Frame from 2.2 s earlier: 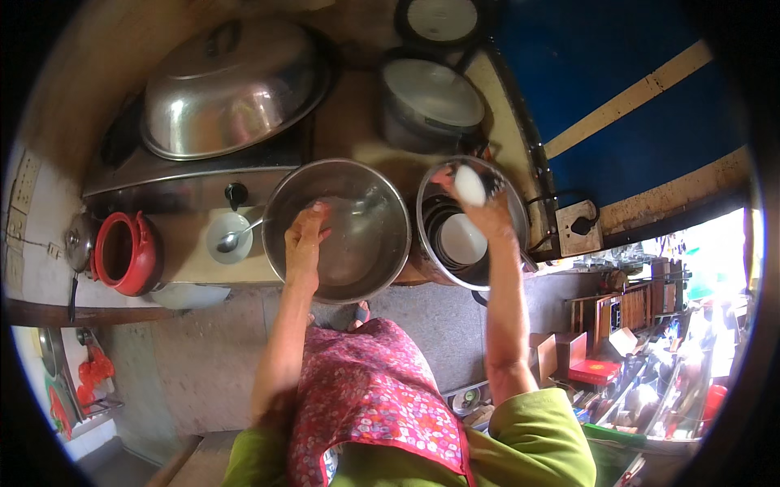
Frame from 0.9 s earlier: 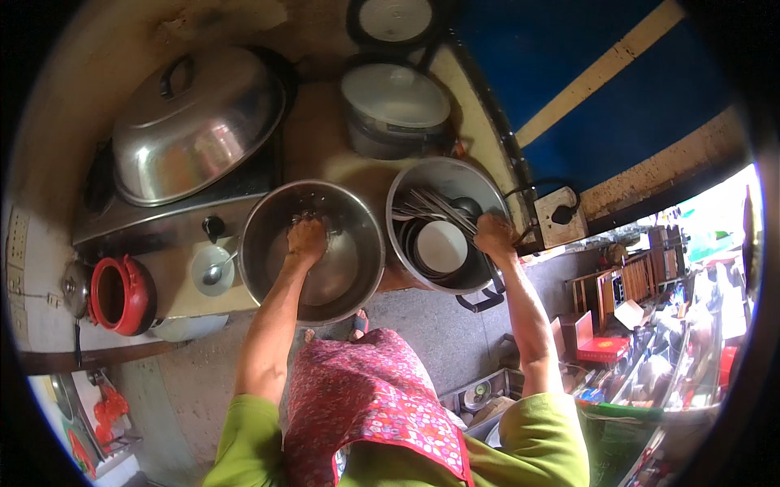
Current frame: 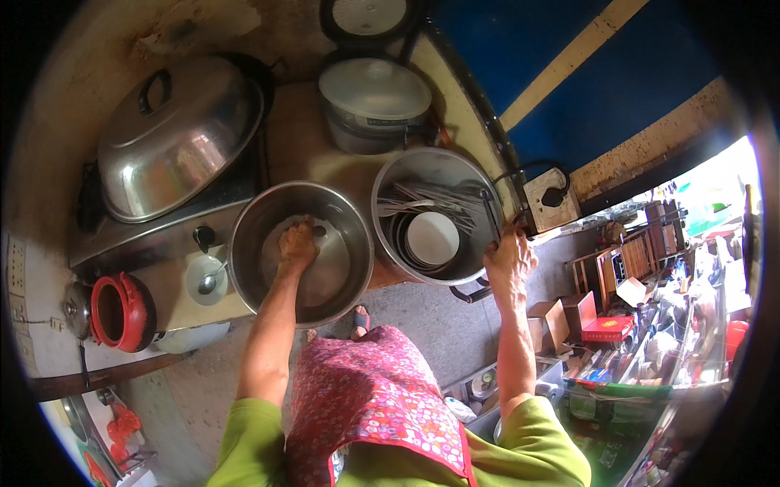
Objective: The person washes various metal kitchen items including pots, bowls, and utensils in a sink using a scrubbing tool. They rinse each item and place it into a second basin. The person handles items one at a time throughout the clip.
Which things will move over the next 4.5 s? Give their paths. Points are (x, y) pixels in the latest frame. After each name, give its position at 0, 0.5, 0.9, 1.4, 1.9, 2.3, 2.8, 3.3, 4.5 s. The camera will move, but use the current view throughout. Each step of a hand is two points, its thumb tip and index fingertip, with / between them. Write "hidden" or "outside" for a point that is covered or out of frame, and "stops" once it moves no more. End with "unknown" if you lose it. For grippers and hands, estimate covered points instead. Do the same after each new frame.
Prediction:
long metal spoon: (214, 276) (214, 276) (214, 276) (214, 276) (214, 276) (225, 293) (246, 287) (226, 337) hidden
metal tongs: (491, 217) (440, 202) (443, 214) (448, 232) stops
small metal spoon: hidden hidden hidden (308, 255) (358, 224) (404, 197) (424, 237) stops
left hand: (309, 240)/(309, 222) (307, 238)/(315, 224) (291, 210)/(299, 217) (290, 242)/(289, 246) (212, 259)/(208, 270) (209, 271)/(206, 269) (254, 253)/(248, 243) (204, 307)/(227, 295) (218, 291)/(210, 289)
right hand: (493, 248)/(508, 229) (449, 223)/(454, 212) (375, 228)/(388, 223) (322, 261)/(323, 255) (450, 214)/(450, 204) (415, 219)/(416, 208) (299, 236)/(303, 214) (433, 101)/(431, 107) (429, 98)/(434, 105)

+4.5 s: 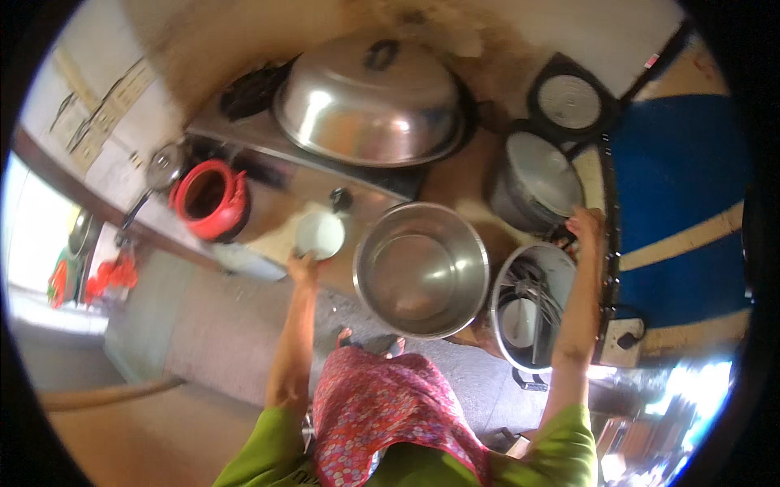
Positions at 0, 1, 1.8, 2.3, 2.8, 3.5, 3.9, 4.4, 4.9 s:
small white bowl: (319, 234) (353, 208) (547, 127) (540, 124) (442, 264) (418, 267) (431, 299) hidden hidden
long metal spoon: hidden (334, 292) (484, 214) (548, 178) hidden hidden (435, 283) hidden hidden
round translucent pot lid: (545, 174) (594, 214) (513, 350) (536, 302) (541, 309) stops
white rice paddle: hidden hidden (536, 174) (536, 174) (536, 174) (554, 162) (496, 245) (414, 287) (423, 280)
left hand: (318, 246)/(311, 239) (325, 216)/(334, 215) (552, 146)/(547, 114) (534, 104)/(521, 114) (433, 258)/(422, 242) (409, 270)/(406, 262) (420, 287)/(420, 274) (413, 241)/(400, 244) (432, 243)/(423, 258)
right hand: (580, 209)/(579, 217) (637, 271)/(637, 281) (560, 395)/(558, 386) (563, 350)/(560, 350) (580, 241)/(582, 240) (567, 173)/(565, 170) (527, 272)/(528, 252) (407, 300)/(427, 284) (433, 302)/(438, 290)

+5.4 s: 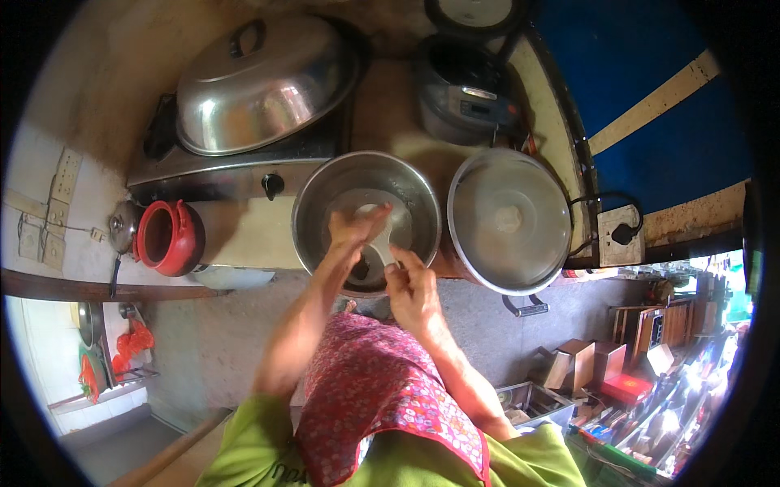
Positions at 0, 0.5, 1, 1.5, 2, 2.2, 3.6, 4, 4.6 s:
small white bowl: hidden hidden hidden hidden hidden hidden (389, 198) (392, 203) (366, 215)
white rice paddle: (379, 236) (379, 220) (384, 233) (388, 221) (374, 209) (364, 205) hidden (349, 203) (349, 203)
left hand: (384, 203)/(382, 209) (371, 203)/(373, 208) (367, 194)/(367, 200) (368, 200)/(370, 198) (361, 198)/(356, 197) (347, 231)/(346, 229) (370, 193)/(369, 224) (377, 205)/(374, 223) (352, 199)/(360, 195)
right hand: (392, 265)/(392, 248) (385, 243)/(388, 231) (380, 240)/(382, 233) (373, 207)/(377, 204) (375, 247)/(374, 234) (380, 243)/(380, 239) (392, 227)/(420, 190) (399, 230)/(430, 190) (381, 228)/(383, 211)

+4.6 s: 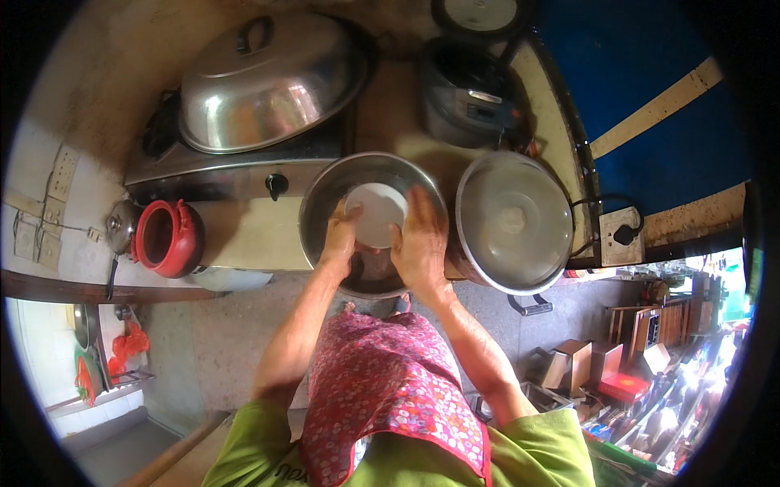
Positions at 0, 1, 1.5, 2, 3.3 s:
small white bowl: (374, 215) (376, 269) (378, 249) (379, 252) (377, 235)
left hand: (360, 199)/(367, 195) (388, 230)/(397, 233) (358, 206)/(382, 220) (368, 211)/(383, 223) (363, 199)/(377, 201)
right hand: (389, 228)/(392, 212) (384, 313)/(369, 306) (367, 293)/(358, 276) (368, 295)/(354, 277) (373, 285)/(363, 265)

